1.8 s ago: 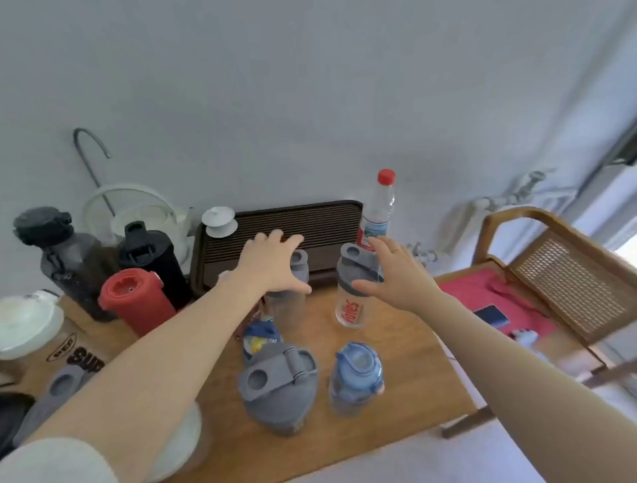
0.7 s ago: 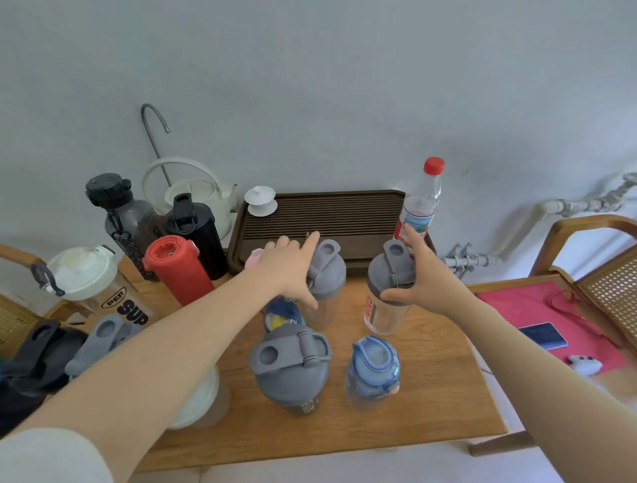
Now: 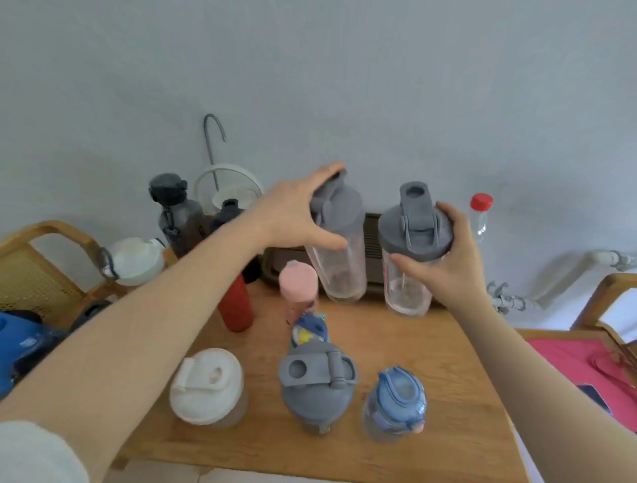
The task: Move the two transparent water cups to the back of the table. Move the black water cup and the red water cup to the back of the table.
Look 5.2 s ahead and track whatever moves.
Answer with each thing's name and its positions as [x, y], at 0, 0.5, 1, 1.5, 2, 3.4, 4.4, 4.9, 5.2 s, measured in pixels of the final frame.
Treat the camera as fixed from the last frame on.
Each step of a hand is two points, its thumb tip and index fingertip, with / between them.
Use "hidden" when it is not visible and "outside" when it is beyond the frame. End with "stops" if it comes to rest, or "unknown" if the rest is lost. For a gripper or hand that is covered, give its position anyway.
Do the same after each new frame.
clear shaker with gray lid: [337, 239] [69, 180] [85, 229] [139, 245] [139, 237] stops
clear shaker with gray lid and red lettering: [412, 254] [158, 191] [120, 181] [158, 195] [154, 216] [138, 306] stops
clear bottle with white lid and navy loop: [134, 264] [134, 264] [134, 264] [134, 264] [145, 274] [95, 282] stops
left hand: [345, 238]/[343, 159] [57, 173]/[28, 74] [83, 234]/[93, 174] [136, 248]/[145, 203] [130, 280]/[157, 234] [64, 297]/[94, 256] [67, 408]/[103, 344] [21, 254]/[48, 236] [110, 219]/[121, 191]
right hand: [389, 258]/[430, 205] [140, 173]/[170, 120] [118, 169]/[140, 135] [154, 185]/[174, 154] [145, 222]/[164, 179] [84, 294]/[128, 256] [41, 457]/[96, 347] [115, 233]/[131, 211] [147, 198]/[166, 168]

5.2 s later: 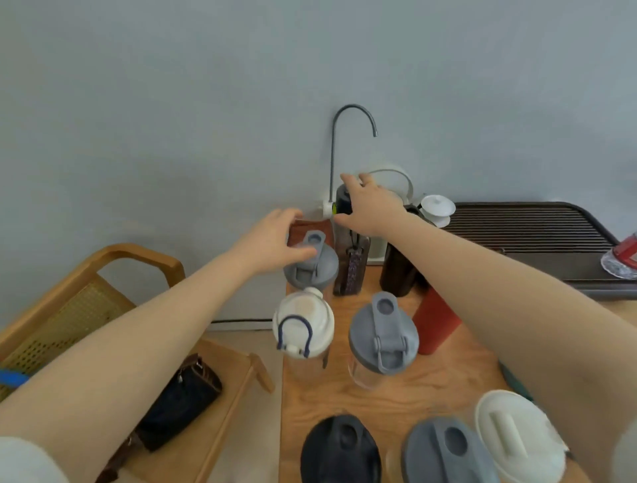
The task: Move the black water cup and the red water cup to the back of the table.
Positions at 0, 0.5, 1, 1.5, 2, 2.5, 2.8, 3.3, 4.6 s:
smoky bottle with dark cap: [351, 244] [358, 266] [373, 285] [390, 283] [395, 277] [395, 277] [395, 277] [366, 275] [337, 216]
tall black shaker: [401, 261] [401, 261] [401, 261] [411, 259] [428, 274] stops
red thermos bottle: [436, 321] [436, 321] [436, 321] [436, 321] [452, 312] [469, 247] [379, 133] [301, 153] [300, 224]
left hand: [314, 250]/[304, 212] [324, 286]/[321, 226] [361, 242]/[353, 205] [404, 278]/[408, 232] [491, 321]/[470, 262] [515, 199]/[484, 152] [417, 35]/[382, 8] [317, 130]/[299, 101] [315, 218]/[298, 193]
right hand: [335, 217]/[342, 177] [351, 254]/[355, 211] [395, 213]/[410, 192] [415, 267]/[402, 214] [470, 220]/[459, 207] [472, 213]/[456, 209] [408, 227]/[391, 203] [368, 258]/[371, 218] [333, 213]/[349, 167]

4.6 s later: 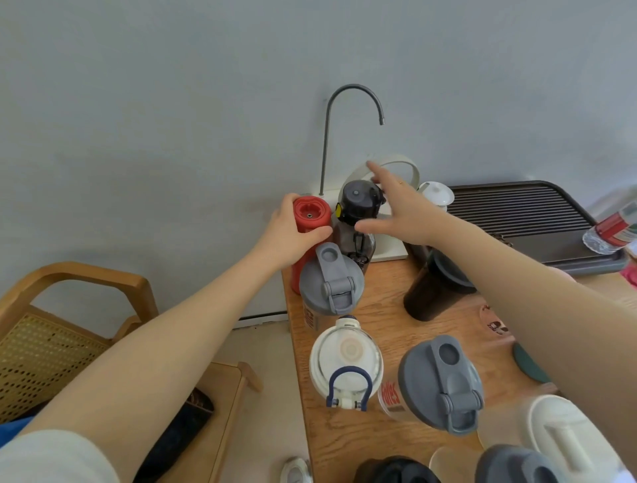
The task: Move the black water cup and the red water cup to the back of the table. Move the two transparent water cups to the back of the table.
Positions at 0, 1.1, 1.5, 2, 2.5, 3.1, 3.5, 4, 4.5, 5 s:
clear shaker with gray lid and red lettering: [433, 385] [433, 385] [433, 385] [431, 384] [452, 304] [446, 273] [447, 266] [464, 294] [487, 343] [495, 354]
clear bottle with white lid and navy loop: [345, 368] [345, 368] [345, 368] [359, 385] [431, 308] [404, 292] [415, 309] [428, 329] [442, 338] [440, 329]
tall black shaker: [438, 284] [388, 248] [398, 236] stops
teal bottle with blue lid: [532, 362] [532, 362] [532, 362] [532, 362] [532, 362] [532, 362] [532, 362] [532, 362] [532, 362] [544, 347]
left hand: [331, 229]/[303, 197] [346, 271]/[315, 245] [364, 281]/[341, 232] [378, 422]/[380, 328] [436, 324]/[447, 252] [413, 303]/[418, 242] [419, 314]/[423, 251] [425, 333]/[431, 271] [460, 326]/[465, 264] [534, 363]/[532, 315]
right hand: [355, 223]/[365, 165] [377, 253]/[400, 198] [445, 372]/[415, 307] [451, 427]/[419, 345] [466, 328]/[448, 275] [451, 282]/[440, 239] [454, 272]/[441, 217] [466, 307]/[441, 240] [516, 358]/[489, 272] [613, 362]/[597, 329]

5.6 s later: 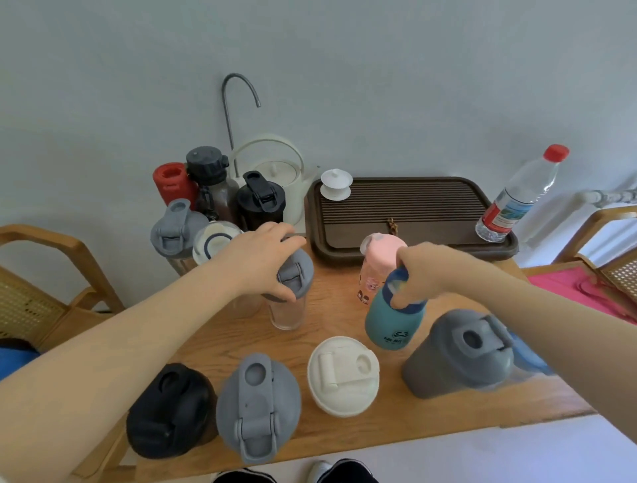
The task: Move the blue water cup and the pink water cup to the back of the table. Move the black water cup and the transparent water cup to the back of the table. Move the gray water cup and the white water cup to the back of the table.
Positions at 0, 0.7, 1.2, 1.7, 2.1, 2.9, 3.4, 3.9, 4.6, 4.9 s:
clear shaker with gray lid and red lettering: [290, 287] [277, 278] [280, 273] [286, 272] [290, 258] [283, 248] stops
teal bottle with blue lid: [395, 312] [294, 231] [297, 232] [301, 227] stops
pink patterned bottle: [379, 266] [379, 266] [379, 266] [353, 267] [325, 264] stops
short black shaker: [171, 411] [171, 411] [171, 411] [171, 411] [171, 411] [180, 413] [189, 314] [183, 301] stops
clear shaker with wide gray lid: [259, 407] [259, 407] [259, 407] [259, 407] [259, 407] [258, 405] [228, 325] [229, 310] [233, 300] [233, 300]
frosted shaker with white lid: [342, 375] [342, 375] [342, 375] [342, 375] [342, 375] [342, 375] [342, 375] [342, 375] [342, 375] [351, 386]
gray shaker bottle: [459, 354] [459, 354] [459, 354] [459, 354] [459, 354] [459, 354] [459, 354] [459, 354] [459, 354] [444, 363]
left hand: [301, 295]/[308, 234] [272, 255]/[287, 235] [265, 237]/[295, 219] [281, 274]/[297, 242] [261, 271]/[286, 244] [158, 462]/[205, 357] [186, 339]/[190, 264] [176, 318]/[181, 260] [304, 403]/[324, 338] [358, 423]/[386, 347]
right hand: [392, 306]/[404, 281] [288, 232]/[291, 209] [298, 238]/[303, 202] [350, 273]/[354, 234] [318, 270]/[332, 236] [239, 474]/[231, 343] [211, 352]/[214, 271] [213, 329]/[221, 257] [364, 330]/[379, 289] [447, 378]/[453, 306]

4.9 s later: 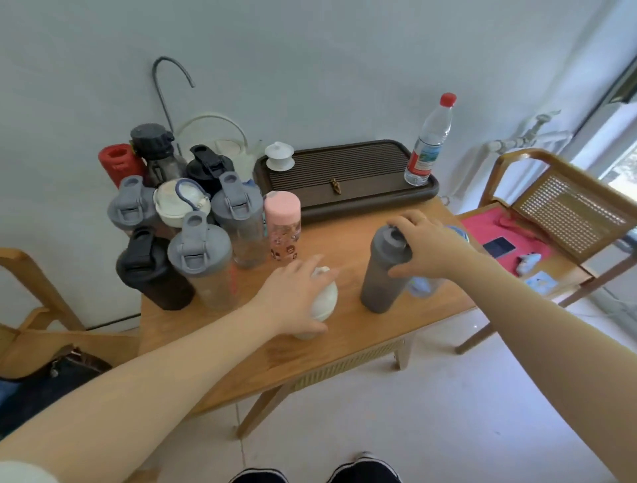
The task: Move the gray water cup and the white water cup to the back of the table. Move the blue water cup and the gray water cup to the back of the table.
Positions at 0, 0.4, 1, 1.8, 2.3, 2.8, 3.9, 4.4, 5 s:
frosted shaker with white lid: [317, 301] [281, 278] [274, 261] [282, 254] [297, 255] [297, 255] [286, 247] [298, 255] [314, 240]
gray shaker bottle: [386, 269] [360, 259] [308, 246] [317, 240] [327, 237] [324, 232] [329, 249] [336, 259] [287, 290]
clear bottle with light blue lid: [436, 269] [436, 269] [436, 269] [436, 269] [395, 219] [317, 210] [318, 205] stops
left hand: [325, 322]/[338, 261] [286, 283]/[287, 232] [280, 270]/[273, 214] [291, 255]/[280, 204] [344, 232]/[322, 177] [336, 242]/[294, 189] [296, 248]/[268, 227] [299, 230]/[271, 229] [305, 283]/[279, 239]
right hand: [386, 272]/[384, 220] [359, 263]/[343, 218] [303, 248]/[299, 204] [400, 247]/[392, 219] [398, 230]/[388, 200] [322, 219]/[297, 194] [336, 257]/[321, 214] [336, 272]/[333, 222] [283, 311]/[280, 251]

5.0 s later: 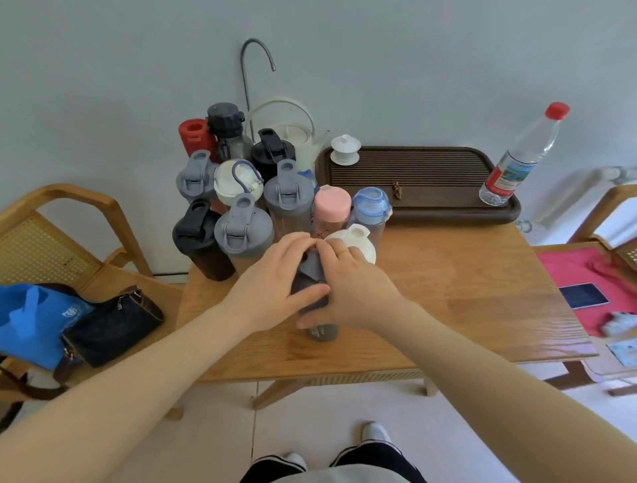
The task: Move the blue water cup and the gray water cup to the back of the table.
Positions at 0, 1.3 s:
frosted shaker with white lid: [352, 247] [359, 260]
gray shaker bottle: [315, 292] [320, 246]
left hand: [331, 292]/[317, 238] [324, 261]/[309, 220]
right hand: [305, 313]/[316, 250] [375, 299]/[358, 242]

